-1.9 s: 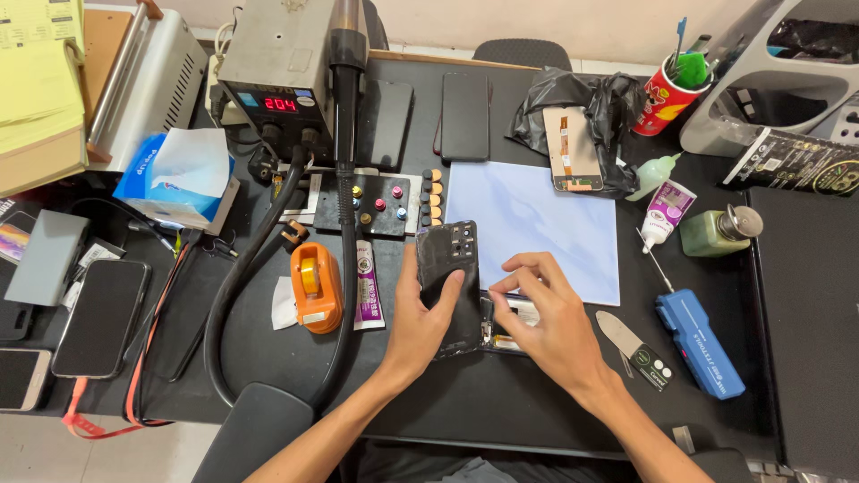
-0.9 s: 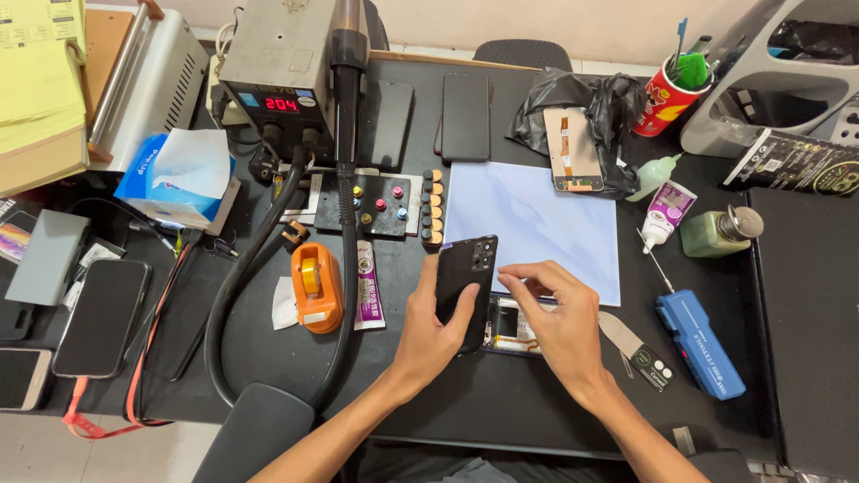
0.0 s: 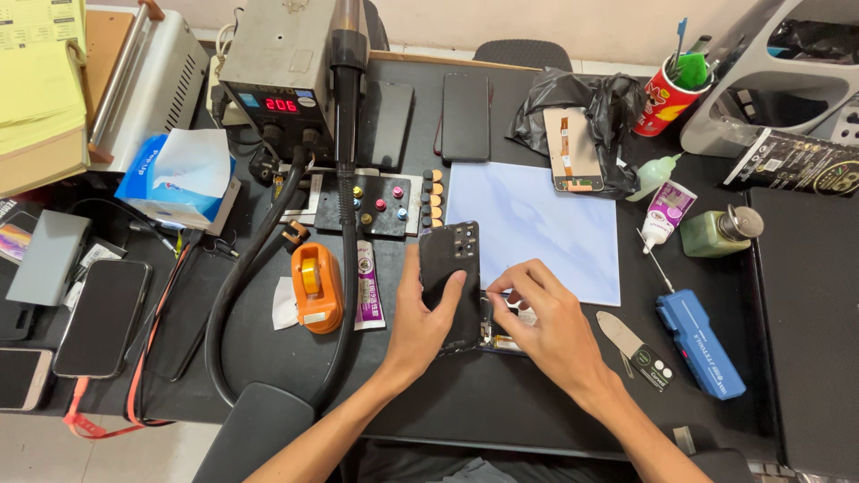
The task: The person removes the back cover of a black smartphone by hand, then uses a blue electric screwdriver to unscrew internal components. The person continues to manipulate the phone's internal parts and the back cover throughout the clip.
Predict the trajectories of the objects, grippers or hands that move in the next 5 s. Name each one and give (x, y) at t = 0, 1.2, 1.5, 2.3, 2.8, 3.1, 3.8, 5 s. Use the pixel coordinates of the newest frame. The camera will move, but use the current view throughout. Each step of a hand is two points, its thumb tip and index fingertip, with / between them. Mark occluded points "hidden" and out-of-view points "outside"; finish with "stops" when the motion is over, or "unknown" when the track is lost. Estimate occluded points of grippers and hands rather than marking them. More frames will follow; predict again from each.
right hand: (492, 304)/(496, 291) (499, 290)/(501, 265) (494, 295)/(494, 288) (486, 317)/(493, 310) (498, 290)/(507, 276) (493, 296)/(494, 286) (488, 309)/(492, 302) (482, 323)/(491, 316)

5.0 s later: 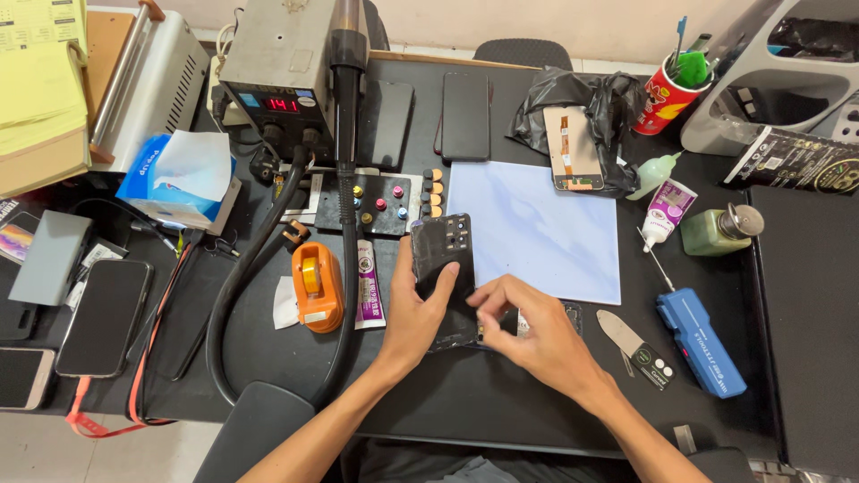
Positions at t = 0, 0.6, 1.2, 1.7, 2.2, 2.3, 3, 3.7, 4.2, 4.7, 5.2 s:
right hand: (481, 322)/(490, 315) (479, 306)/(484, 282) (484, 302)/(489, 293) (476, 313)/(483, 308) (485, 305)/(486, 296) (484, 307)/(485, 299) (486, 307)/(491, 299) (528, 276)/(533, 270) (519, 281)/(533, 272) (519, 275)/(544, 287) (485, 305)/(482, 300)

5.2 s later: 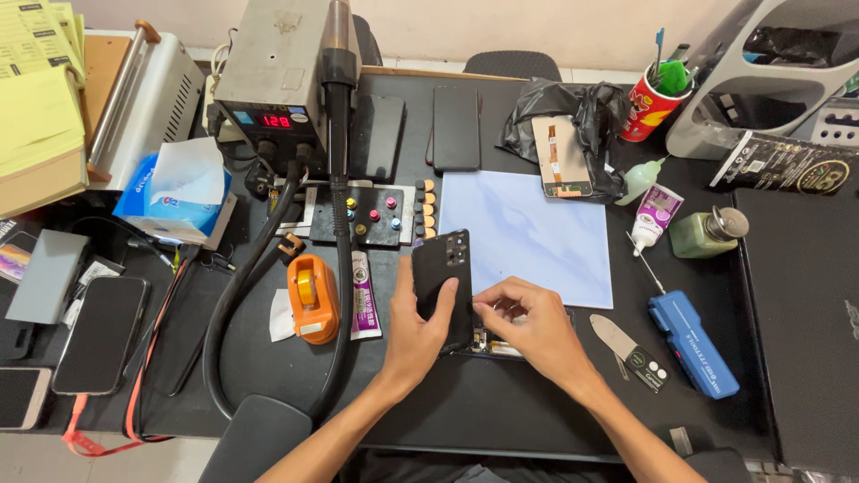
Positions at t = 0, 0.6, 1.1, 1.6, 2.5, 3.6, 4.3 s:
left hand: (454, 282)/(443, 259) (464, 293)/(450, 272) (454, 281)/(437, 258) (449, 278)/(431, 251) (440, 271)/(420, 237) stops
right hand: (479, 309)/(476, 304) (473, 315)/(488, 313) (475, 317)/(490, 312) (475, 323)/(478, 316) (479, 316)/(478, 307) (474, 318)/(475, 311) (476, 327)/(481, 328)

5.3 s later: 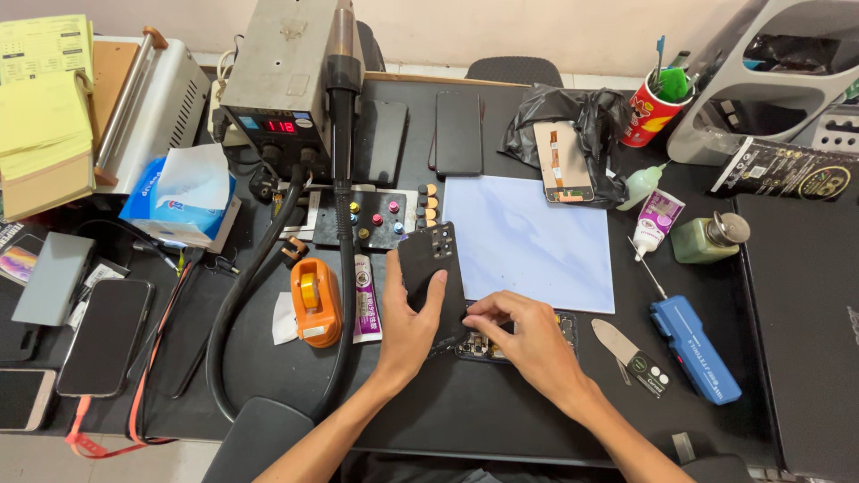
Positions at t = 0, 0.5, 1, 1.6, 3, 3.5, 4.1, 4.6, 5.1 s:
right hand: (470, 322)/(472, 312) (473, 322)/(477, 316) (481, 321)/(486, 319) (476, 323)/(474, 324) (473, 329)/(478, 331) (477, 320)/(479, 324) (474, 329)/(479, 325) (474, 340)/(482, 327) (469, 336)/(478, 336)

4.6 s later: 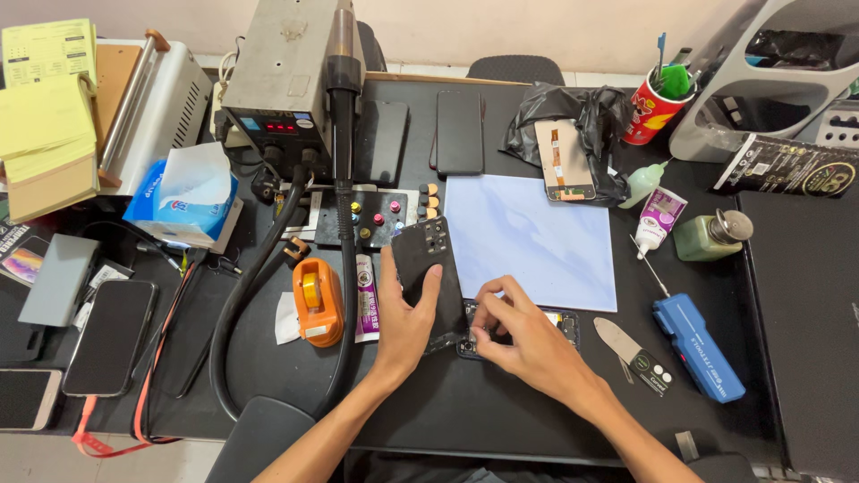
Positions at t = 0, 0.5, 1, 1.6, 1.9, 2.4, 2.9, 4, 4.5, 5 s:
black smartphone back cover: (429, 284) (431, 285) (429, 285) (429, 284) (421, 279) (419, 281) (440, 276) (443, 262) (463, 273) (468, 276)
left hand: (438, 267)/(422, 244) (441, 268)/(423, 242) (438, 268)/(419, 237) (437, 266)/(422, 241) (429, 261)/(414, 240) (424, 256)/(403, 226) (458, 281)/(433, 237) (467, 293)/(463, 276) (483, 308)/(480, 305) (487, 310)/(483, 311)
right hand: (474, 338)/(482, 325) (469, 334)/(479, 334) (475, 337)/(476, 333) (478, 346)/(485, 338) (478, 347)/(486, 341) (510, 287)/(521, 288) (537, 278)/(536, 280) (514, 297)/(508, 290) (510, 310)/(512, 296) (511, 316)/(520, 305)

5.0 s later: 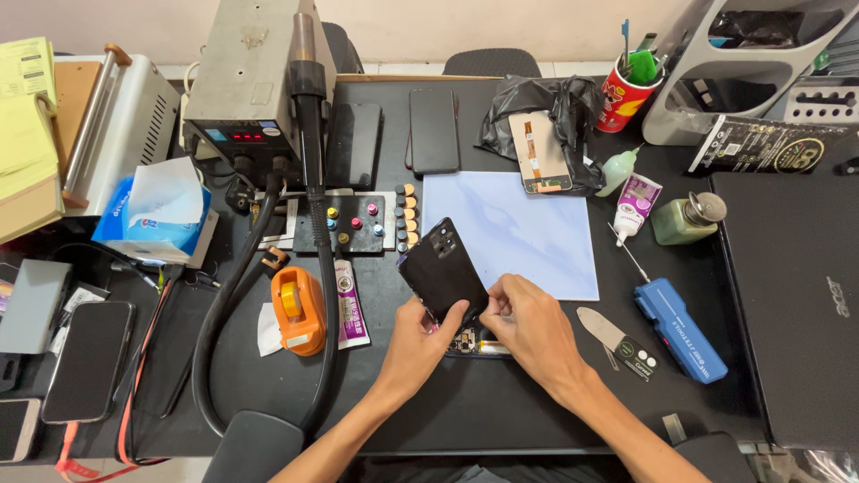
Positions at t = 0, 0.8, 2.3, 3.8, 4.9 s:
black smartphone back cover: (444, 275) (422, 264) (429, 271) (452, 293) (420, 265)
left hand: (464, 308)/(462, 309) (449, 295)/(447, 284) (456, 302)/(457, 300) (471, 313)/(468, 308) (450, 296)/(444, 294)
right hand: (489, 312)/(498, 300) (485, 299)/(487, 302) (488, 301)/(485, 301) (490, 292)/(484, 299) (482, 293)/(480, 297)

